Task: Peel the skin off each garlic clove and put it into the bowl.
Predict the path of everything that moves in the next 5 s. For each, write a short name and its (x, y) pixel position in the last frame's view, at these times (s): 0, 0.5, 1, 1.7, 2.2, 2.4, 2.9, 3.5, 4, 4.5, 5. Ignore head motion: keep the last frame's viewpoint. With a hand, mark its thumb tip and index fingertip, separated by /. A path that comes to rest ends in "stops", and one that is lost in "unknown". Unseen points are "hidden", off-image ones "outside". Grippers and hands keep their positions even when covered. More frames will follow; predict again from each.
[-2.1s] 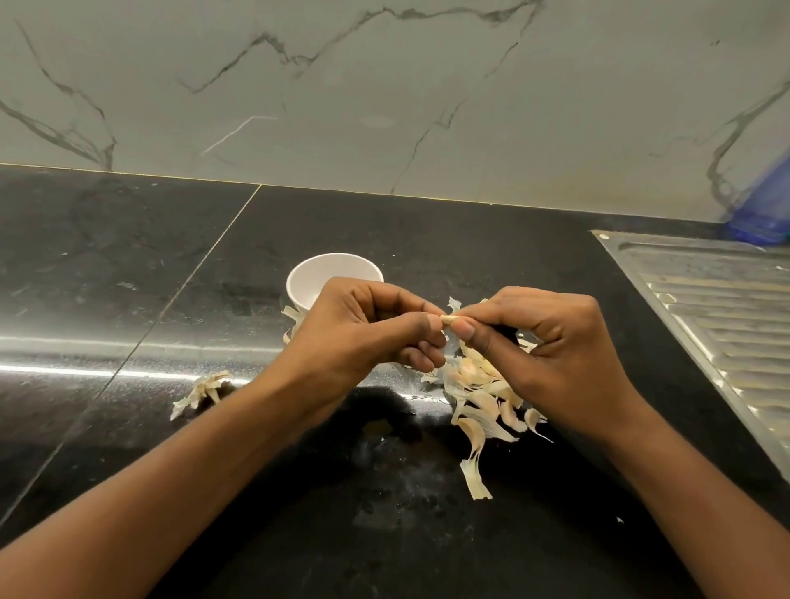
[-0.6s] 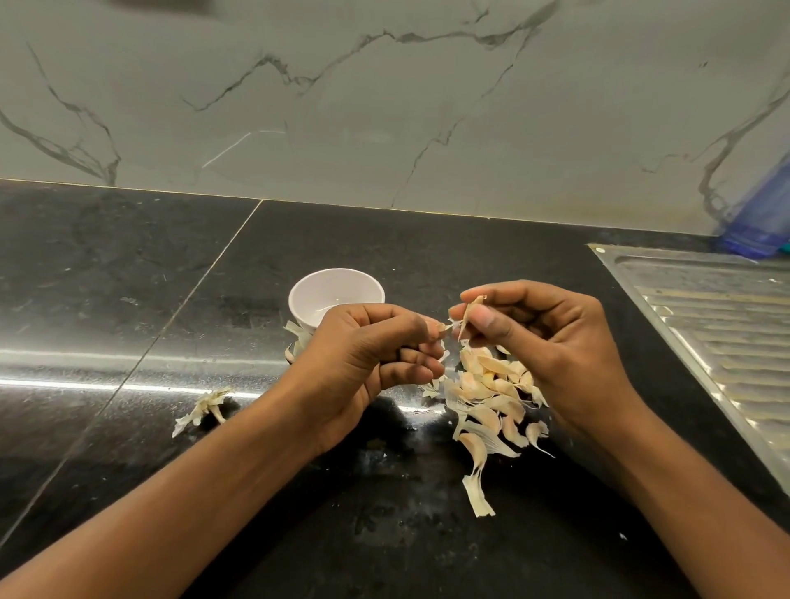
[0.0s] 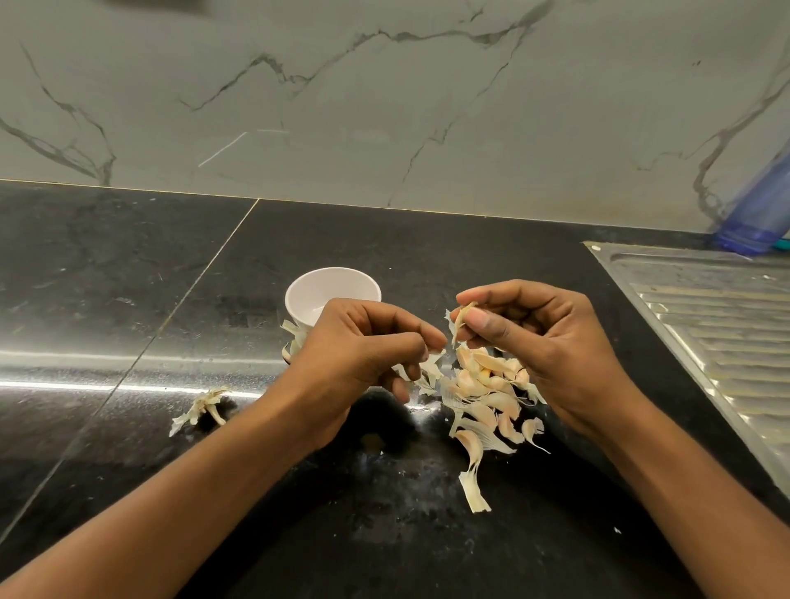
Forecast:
small garlic clove: (463, 316) (450, 332) (445, 334) (445, 347) (446, 343) (445, 347) (454, 339) (444, 335) (447, 330) (450, 332) (451, 344)
left hand: (418, 355)/(439, 352) (443, 347)/(440, 336) (444, 351)/(438, 335) (440, 357)/(443, 346) (439, 351)/(437, 343) (438, 353)/(437, 351) (443, 356)/(451, 322) (429, 332)/(435, 317) (430, 331)/(437, 315) (430, 336)/(449, 322) (440, 343)/(458, 331)
right hand: (477, 320)/(465, 298) (469, 338)/(449, 315) (462, 339)/(449, 332) (465, 343)/(455, 344) (463, 345)/(455, 347) (460, 348)/(454, 350) (466, 340)/(465, 347) (466, 345)/(467, 353) (451, 345)/(451, 343) (468, 347)/(455, 345) (467, 353)/(448, 350)

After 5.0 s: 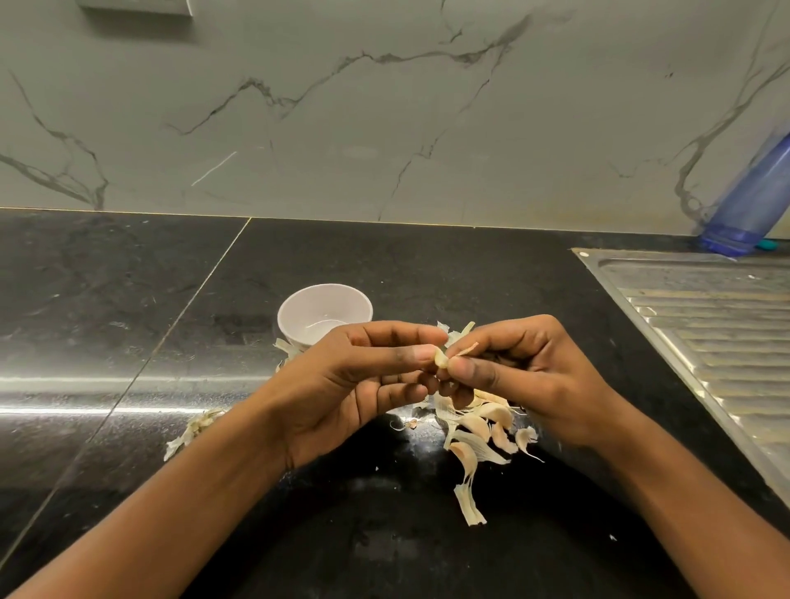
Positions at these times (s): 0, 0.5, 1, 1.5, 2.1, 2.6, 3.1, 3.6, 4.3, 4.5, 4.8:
small garlic clove: (441, 358) (446, 355) (426, 328) (419, 336) (431, 347) (431, 353) (439, 353) (431, 358) (435, 353) (442, 346) (433, 326)
forked piece of garlic skin: (465, 350) (457, 339) (478, 329) (427, 472) stops
left hand: (429, 358)/(447, 345) (434, 360)/(446, 347) (411, 324)/(433, 334) (408, 329)/(419, 343) (420, 347)/(426, 354) (420, 350)/(426, 347) (428, 351)/(438, 347) (438, 374)/(428, 289) (439, 367)/(435, 351) (440, 360)/(442, 349) (426, 342)/(432, 341)
right hand: (456, 366)/(438, 364) (448, 352)/(447, 363) (470, 341)/(475, 360) (437, 391)/(428, 378) (440, 358)/(433, 344) (438, 361)/(431, 354) (444, 358)/(442, 366) (451, 347)/(451, 355) (445, 341)/(441, 359) (455, 334)/(445, 352) (453, 335)/(443, 349)

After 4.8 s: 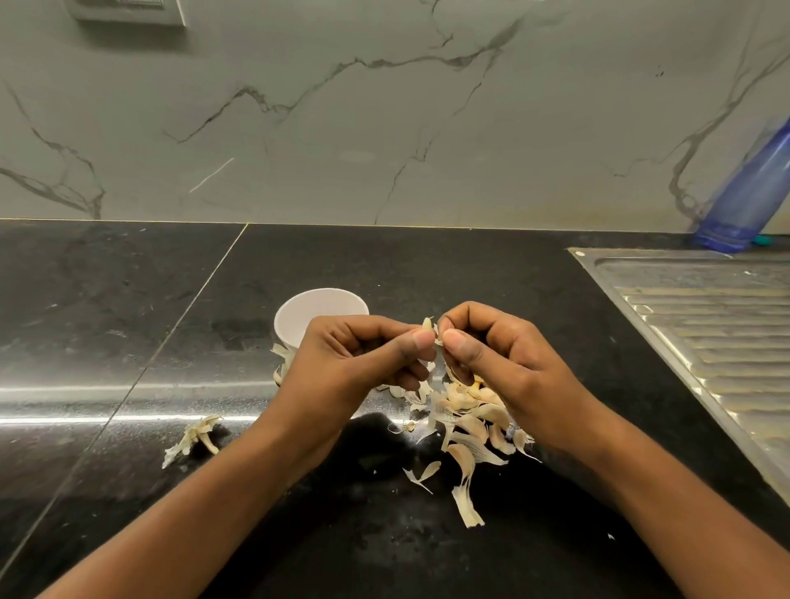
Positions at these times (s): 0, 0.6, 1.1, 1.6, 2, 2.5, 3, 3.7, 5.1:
small garlic clove: (428, 329) (401, 318) (407, 316) (428, 342) (424, 338) (343, 306) (332, 322) hidden hidden
plump garlic clove: hidden hidden hidden hidden hidden hidden hidden (452, 351) (430, 378)
left hand: (421, 345)/(428, 344) (393, 323)/(408, 321) (396, 327)/(411, 322) (414, 349)/(432, 345) (416, 354)/(426, 345) (350, 308)/(344, 304) (328, 315)/(323, 316) (438, 379)/(438, 353) (425, 366)/(431, 357)
right hand: (448, 337)/(438, 352) (455, 343)/(448, 357) (445, 359)/(434, 343) (440, 356)/(433, 347) (440, 353)/(435, 354) (443, 372)/(427, 366) (483, 357)/(471, 355) (461, 360)/(451, 347) (440, 373)/(435, 373)

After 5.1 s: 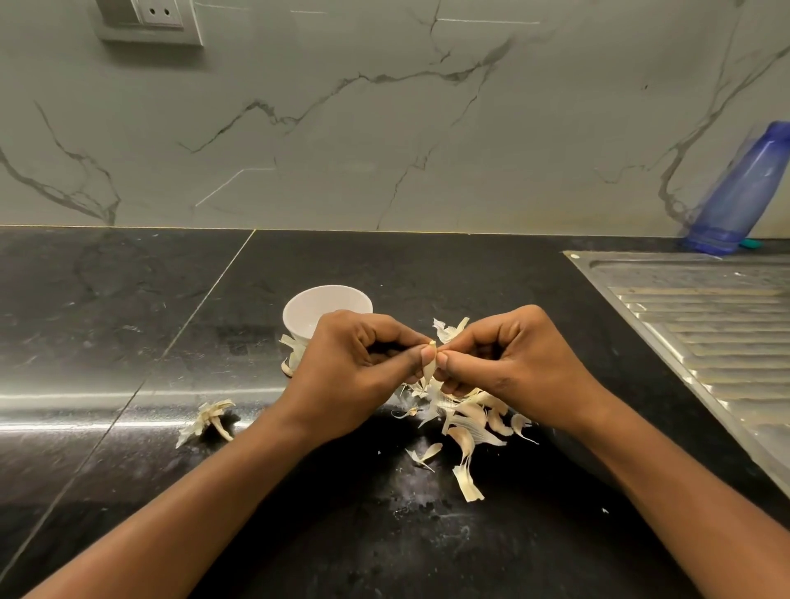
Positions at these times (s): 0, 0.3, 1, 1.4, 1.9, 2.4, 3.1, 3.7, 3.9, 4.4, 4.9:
plump garlic clove: (431, 362) (434, 359) (435, 359) (434, 345) (432, 337) (428, 327) (434, 345) stops
left hand: (426, 351)/(432, 343) (428, 349)/(433, 339) (425, 345)/(432, 335) (435, 365)/(438, 338) (424, 356)/(435, 342) (423, 349)/(431, 336) stops
right hand: (441, 354)/(435, 357) (438, 348)/(441, 354) (452, 349)/(448, 352) (449, 345)/(448, 348) (467, 320)/(466, 329) (455, 345)/(449, 335) (443, 349)/(444, 354) (446, 349)/(444, 351) (445, 350)/(440, 347) stops

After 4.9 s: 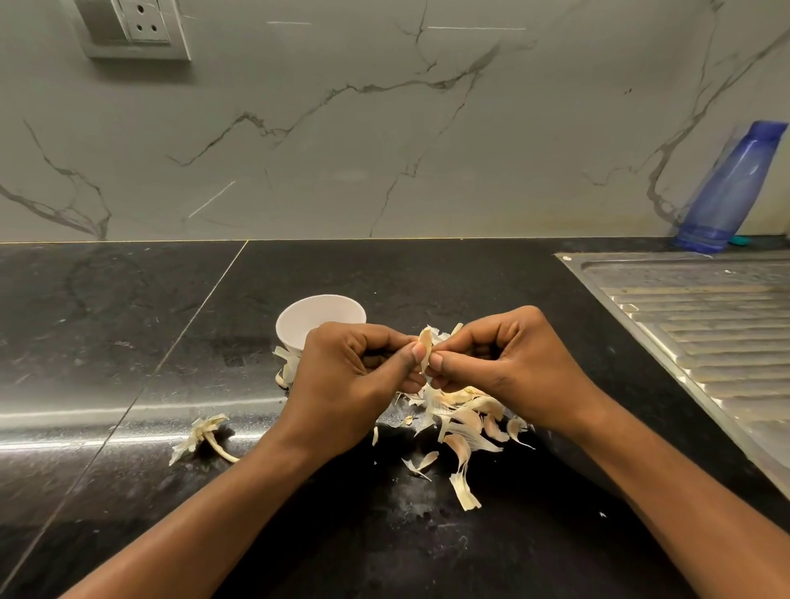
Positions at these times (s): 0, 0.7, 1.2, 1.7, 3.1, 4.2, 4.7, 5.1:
left hand: (416, 351)/(424, 347) (419, 352)/(426, 347) (416, 350)/(427, 346) (426, 354)/(423, 331) (413, 350)/(416, 331) (408, 348)/(410, 328) (416, 354)/(416, 337) (421, 354)/(425, 338)
right hand: (438, 356)/(433, 354) (437, 355)/(431, 356) (438, 353)/(437, 353) (430, 353)/(438, 358) (437, 341)/(432, 341) (452, 349)/(442, 346) (438, 348)/(430, 344) (448, 341)/(436, 340)

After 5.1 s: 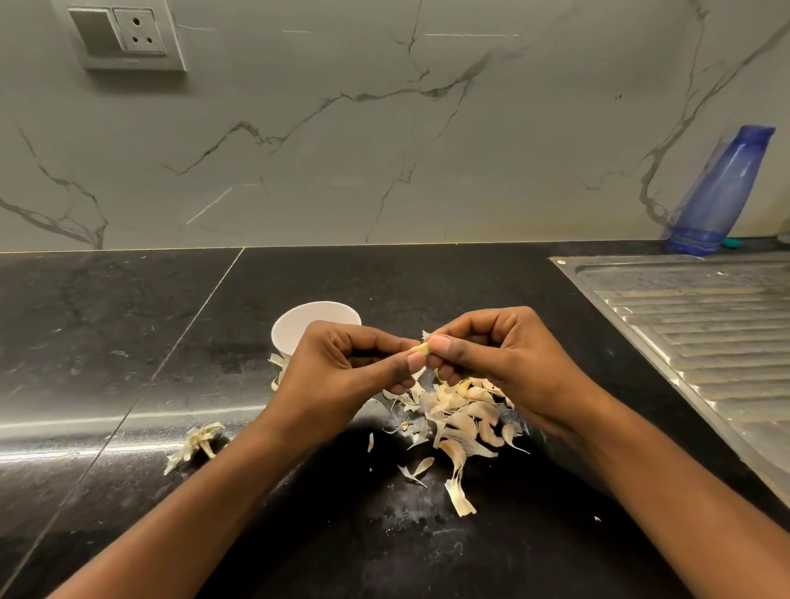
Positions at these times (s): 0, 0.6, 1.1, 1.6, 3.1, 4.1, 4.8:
left hand: (415, 360)/(419, 344) (410, 352)/(413, 332) (408, 353)/(410, 331) (409, 354)/(410, 340) (412, 365)/(419, 336) (394, 345)/(402, 331) (393, 341)/(402, 335)
right hand: (442, 347)/(430, 345) (440, 336)/(423, 334) (440, 325)/(423, 331) (436, 343)/(425, 338) (433, 349)/(428, 349) (442, 352)/(442, 344) (431, 354)/(420, 354)

